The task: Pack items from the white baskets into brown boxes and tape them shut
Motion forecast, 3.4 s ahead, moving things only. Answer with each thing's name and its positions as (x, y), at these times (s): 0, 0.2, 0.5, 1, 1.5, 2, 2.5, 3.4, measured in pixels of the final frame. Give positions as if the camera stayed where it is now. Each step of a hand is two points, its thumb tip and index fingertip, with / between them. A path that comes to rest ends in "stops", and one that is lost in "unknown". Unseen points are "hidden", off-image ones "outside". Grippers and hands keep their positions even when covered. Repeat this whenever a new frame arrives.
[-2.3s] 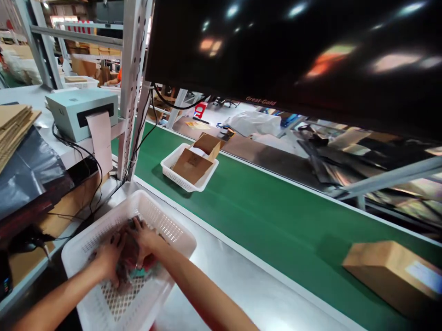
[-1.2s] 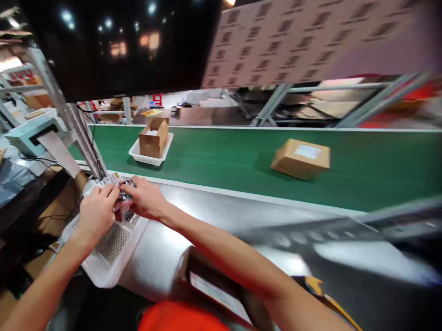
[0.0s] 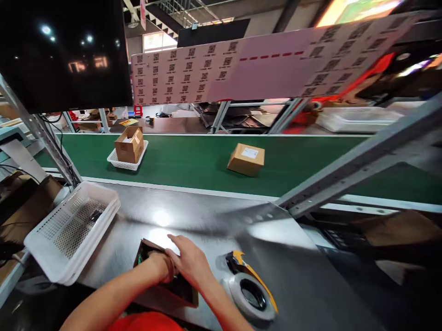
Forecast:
small bagged black part: (95, 215) (95, 215) (95, 215) (97, 211) (170, 269) (168, 270) (170, 269) hidden
small brown cardboard box: (168, 276) (170, 273) (161, 267) (167, 268) (167, 268) (164, 266) (162, 264) (159, 267)
left hand: (180, 277)/(179, 271) (177, 270)/(175, 265) (120, 236)/(126, 237) (97, 211)/(97, 207) (165, 272)/(166, 264) (163, 281)/(161, 270) (172, 286)/(166, 272) (149, 268)/(157, 253)
right hand: (170, 250)/(166, 239) (156, 241)/(157, 229) (159, 247)/(153, 238) (181, 239)/(173, 233) (200, 255)/(203, 247) (175, 294)/(173, 283) unknown

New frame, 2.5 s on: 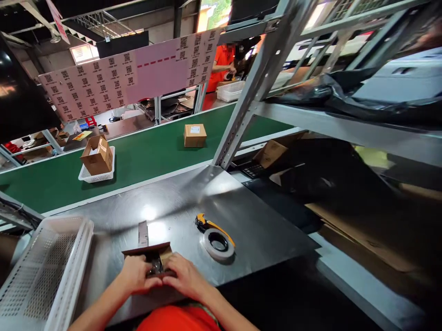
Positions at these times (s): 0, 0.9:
left hand: (160, 281)/(154, 270) (139, 276)/(141, 256)

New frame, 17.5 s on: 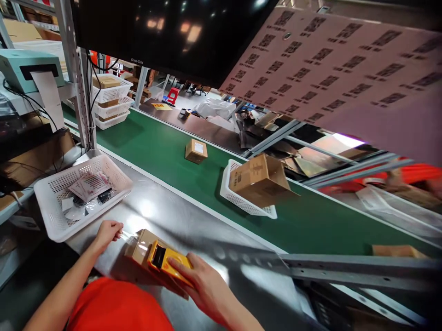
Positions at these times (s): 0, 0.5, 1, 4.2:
printed brown cardboard box: (146, 260) (146, 260) (162, 275) (133, 239)

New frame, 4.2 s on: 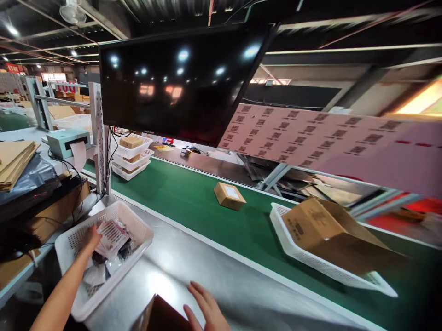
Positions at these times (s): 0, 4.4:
bunch of bagged black and white parts: (107, 263) (98, 255)
left hand: (102, 234)/(101, 231) (99, 240)/(96, 239)

